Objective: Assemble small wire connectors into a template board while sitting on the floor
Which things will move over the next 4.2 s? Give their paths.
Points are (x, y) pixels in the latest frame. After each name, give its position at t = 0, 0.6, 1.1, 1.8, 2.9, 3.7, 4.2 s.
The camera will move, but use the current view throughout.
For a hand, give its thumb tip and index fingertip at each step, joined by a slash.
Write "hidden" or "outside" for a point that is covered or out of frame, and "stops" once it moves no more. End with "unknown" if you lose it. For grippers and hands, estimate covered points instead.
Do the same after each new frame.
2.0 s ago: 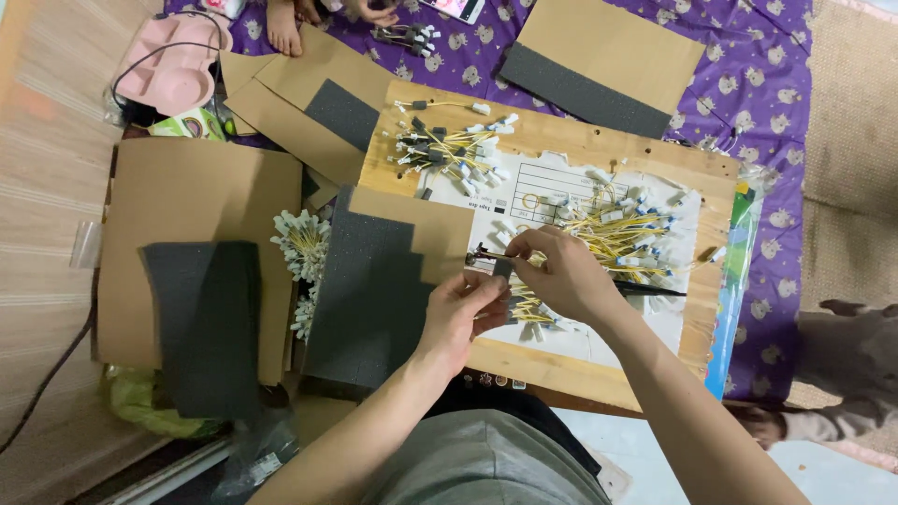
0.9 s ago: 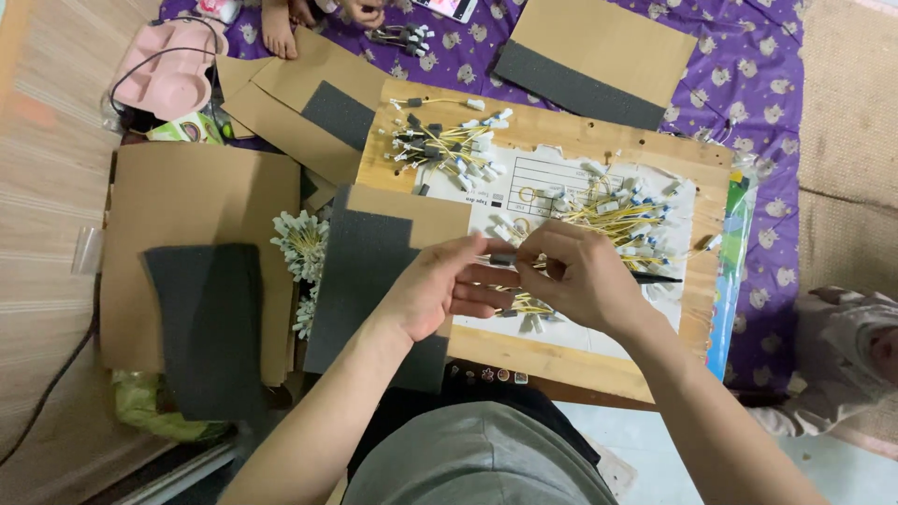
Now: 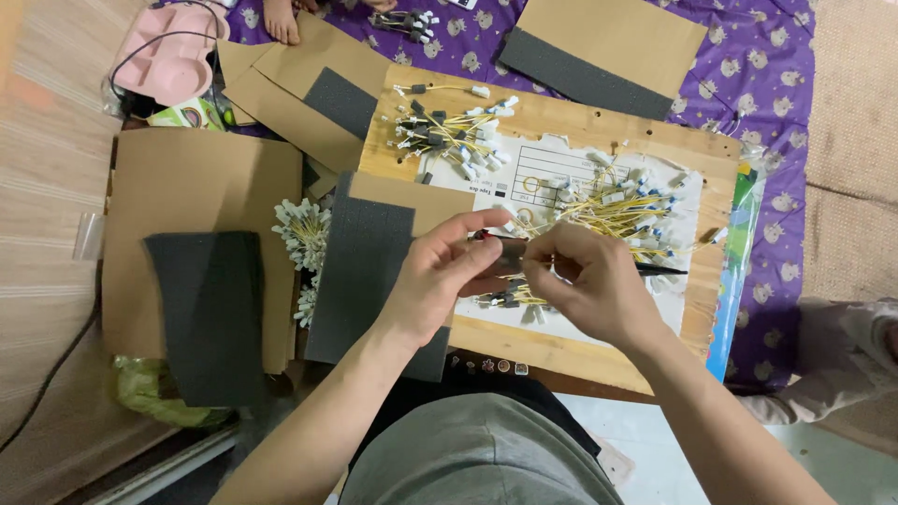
yellow wire with white connectors: (519, 258) (528, 277) hidden hidden hidden hidden hidden
yellow wire with white connectors: hidden hidden hidden hidden (547, 247) (524, 243) (504, 241)
small dark foam strip: hidden hidden hidden (404, 226) (494, 246) (452, 234) (466, 246)
left hand: (500, 246)/(507, 217) (505, 278)/(511, 271) (361, 219)/(367, 190) (404, 244)/(408, 220) (493, 260)/(487, 206) (457, 247)/(451, 268) (471, 260)/(466, 275)
right hand: (528, 269)/(529, 264) (592, 232)/(587, 236) (596, 208)/(585, 207) (598, 230)/(600, 230) (535, 237)/(531, 242) (533, 246)/(529, 241) (501, 240)/(496, 243)

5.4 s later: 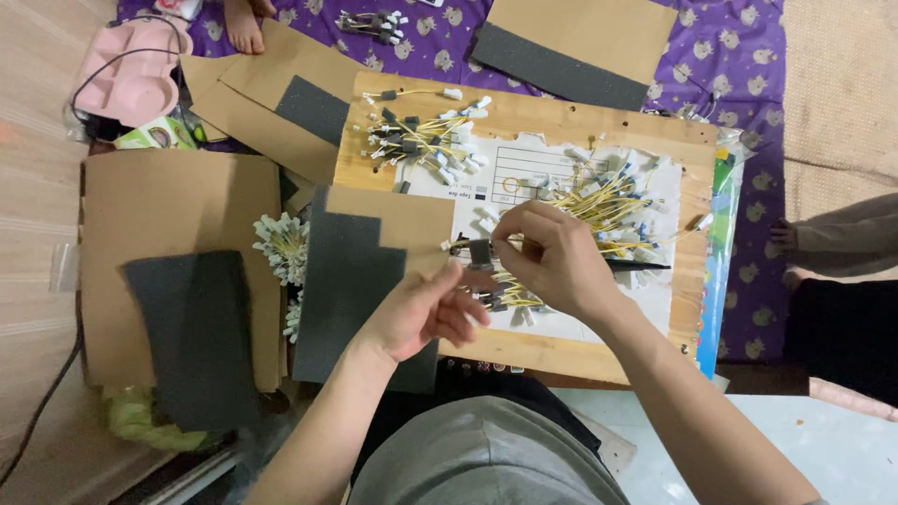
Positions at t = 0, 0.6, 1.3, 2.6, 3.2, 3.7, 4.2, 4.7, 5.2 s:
yellow wire with white connectors: (490, 245) (491, 261) (492, 294) hidden hidden hidden hidden hidden hidden
small dark foam strip: (480, 252) (481, 261) (484, 294) hidden hidden hidden hidden hidden hidden
yellow wire with white connectors: hidden hidden hidden (614, 167) (480, 245) (488, 244) stops
small dark foam strip: hidden hidden hidden hidden (391, 244) (447, 263) (458, 253) (480, 254) (480, 250)
left hand: (460, 259)/(489, 288) (480, 273)/(473, 233) (489, 305)/(489, 241) (397, 280)/(387, 263) (393, 251)/(378, 224) (439, 270)/(438, 259) (450, 261)/(444, 249) (475, 267)/(470, 265) (484, 244)/(474, 255)
right hand: (497, 247)/(497, 244) (503, 267)/(500, 268) (492, 294)/(496, 301) (618, 148)/(622, 142) (479, 246)/(472, 242) (488, 242)/(482, 247) (493, 249)/(480, 237) stops

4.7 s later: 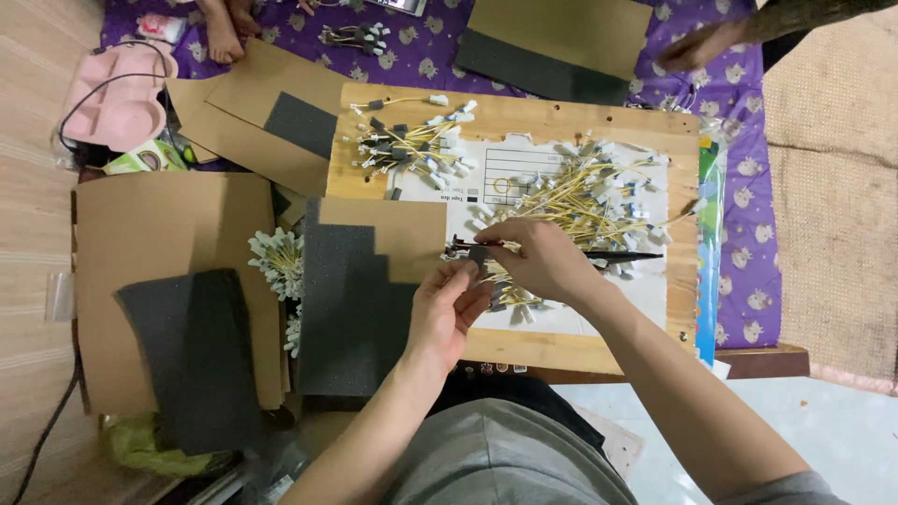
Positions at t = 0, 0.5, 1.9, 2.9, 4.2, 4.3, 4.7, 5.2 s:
yellow wire with white connectors: (488, 245) (490, 247) (498, 275) hidden hidden hidden hidden hidden
small dark foam strip: (477, 257) (477, 253) (483, 279) hidden hidden hidden hidden hidden
yellow wire with white connectors: hidden hidden hidden hidden (606, 224) (611, 221) (557, 218) (487, 244)
small dark foam strip: hidden hidden hidden hidden (375, 235) (379, 226) (388, 226) (403, 240)
left hand: (473, 269)/(468, 268) (481, 247)/(471, 258) (471, 281)/(463, 237) (409, 263)/(411, 255) (380, 243)/(366, 241) (375, 233)/(362, 228) (384, 235)/(380, 224) (400, 249)/(396, 240)
right hand: (491, 253)/(479, 240) (492, 253)/(479, 241) (499, 284)/(499, 285) (584, 227)/(574, 204) (618, 228)/(617, 233) (628, 214)/(620, 219) (550, 231)/(545, 231) (498, 250)/(499, 241)

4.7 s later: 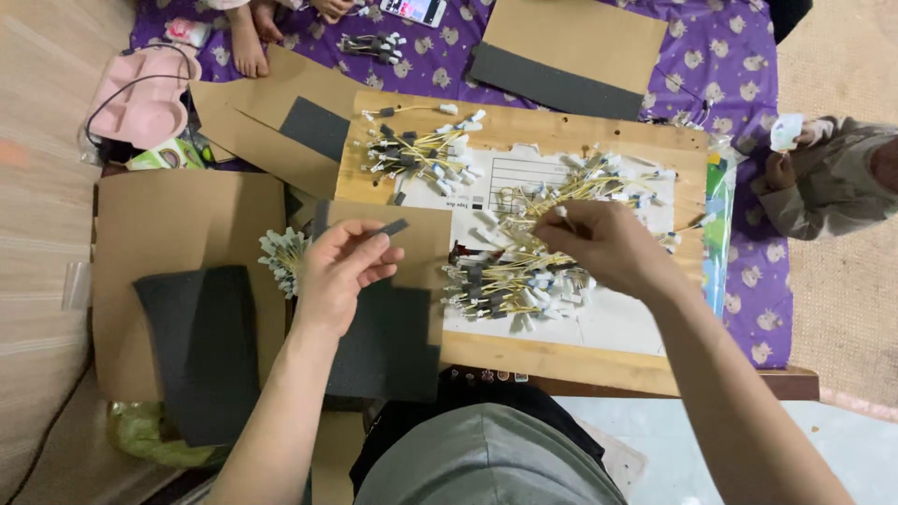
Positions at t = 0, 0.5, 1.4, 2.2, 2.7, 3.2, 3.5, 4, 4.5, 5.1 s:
yellow wire with white connectors: (556, 229) (487, 252) (489, 255) (494, 268) (492, 266) (489, 283) hidden hidden hidden hidden
small dark foam strip: (390, 230) (404, 244) (479, 262) (478, 270) (479, 266) (476, 285) hidden hidden hidden hidden
left hand: (386, 238)/(383, 228) (401, 253)/(398, 244) (476, 270)/(470, 272) (447, 240)/(485, 254) (437, 246)/(457, 229) (482, 291)/(480, 255) (486, 292)/(491, 272) (455, 244)/(455, 245) (345, 223)/(314, 199) (305, 219)/(302, 197)
right hand: (548, 240)/(544, 240) (497, 258)/(499, 249) (497, 262)/(486, 251) (499, 271)/(501, 270) (502, 281)/(499, 279) (500, 261)/(488, 277) (530, 244)/(531, 229) (490, 255)/(484, 246) stops

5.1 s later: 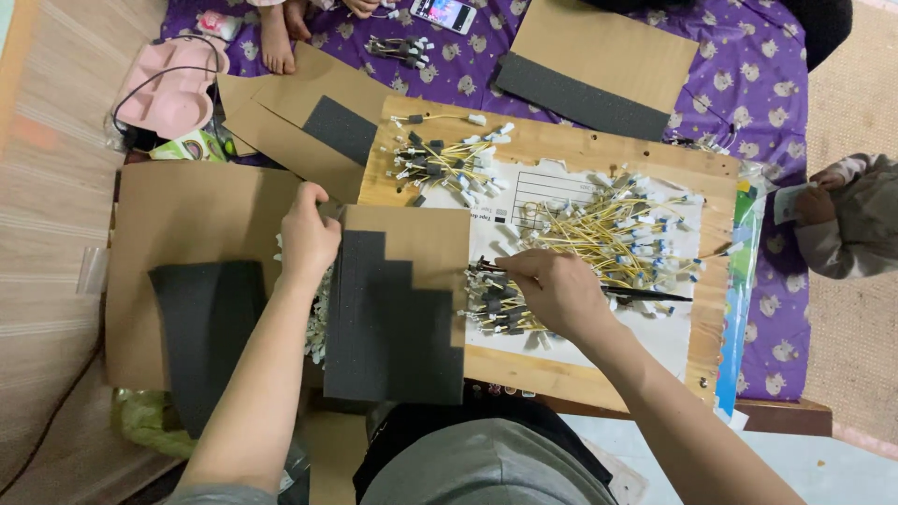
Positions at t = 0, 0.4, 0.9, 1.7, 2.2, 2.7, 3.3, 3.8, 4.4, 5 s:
yellow wire with white connectors: (505, 268) (506, 269) (508, 267) (507, 267) (506, 273) (508, 286) (510, 308) hidden hidden hidden
small dark foam strip: (328, 212) (291, 211) (480, 283) (498, 275) (491, 277) (496, 288) (500, 308) hidden hidden hidden
yellow wire with white connectors: hidden hidden hidden hidden hidden hidden hidden hidden (592, 220) (500, 270)
left hand: (325, 223)/(324, 201) (303, 210)/(314, 203) (479, 293)/(459, 262) (502, 267)/(473, 268) (468, 260)/(506, 276) (507, 304)/(491, 258) (503, 327)/(490, 261) (505, 305)/(504, 292) (404, 279)/(411, 255) (406, 280)/(390, 268)
right hand: (517, 274)/(501, 268) (518, 275)/(499, 266) (515, 275)/(506, 258) (517, 277)/(504, 260) (511, 275)/(512, 274) (515, 291)/(511, 293) (524, 314)/(511, 312) (609, 213)/(601, 197) (592, 205)/(585, 197) (509, 272)/(506, 268)

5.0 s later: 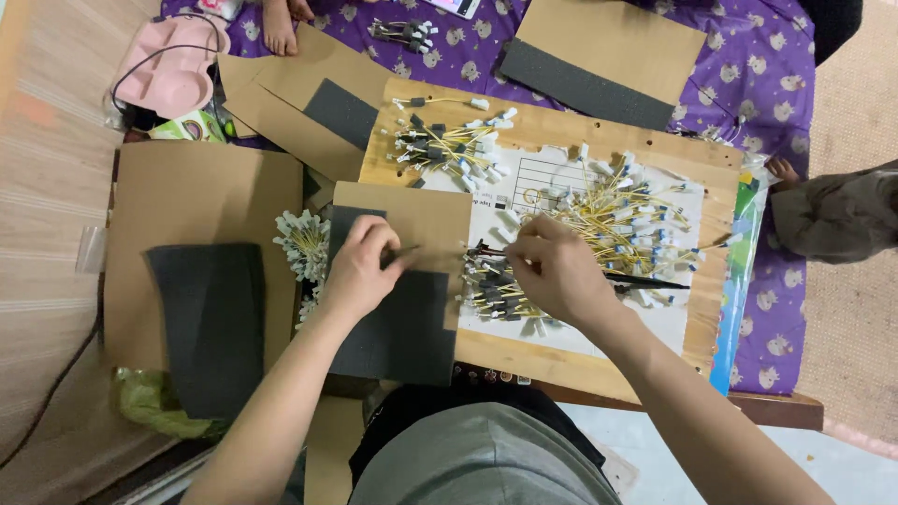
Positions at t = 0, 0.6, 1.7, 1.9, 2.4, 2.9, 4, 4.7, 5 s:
yellow wire with white connectors: (502, 254) (503, 252) (511, 274) (511, 275) (509, 279) (517, 296) hidden hidden hidden
small dark foam strip: (403, 252) (498, 260) (508, 287) (498, 274) (498, 278) (504, 296) hidden hidden hidden
yellow wire with white connectors: hidden hidden hidden hidden hidden hidden (647, 200) (507, 248) (498, 253)
small dark foam strip: hidden hidden hidden hidden hidden hidden (366, 214) (407, 227) (450, 254)
left hand: (407, 263)/(392, 250) (496, 270)/(490, 272) (506, 289)/(507, 268) (499, 284)/(493, 256) (504, 308)/(492, 241) (503, 310)/(511, 250) (382, 247)/(381, 202) (408, 237)/(396, 230) (444, 258)/(440, 248)
right hand: (512, 256)/(508, 252) (521, 265)/(507, 248) (526, 282)/(517, 274) (526, 283)/(517, 279) (519, 288)/(515, 291) (518, 296)/(523, 308) (656, 173)/(653, 169) (515, 250)/(508, 240) (504, 253)/(497, 248)

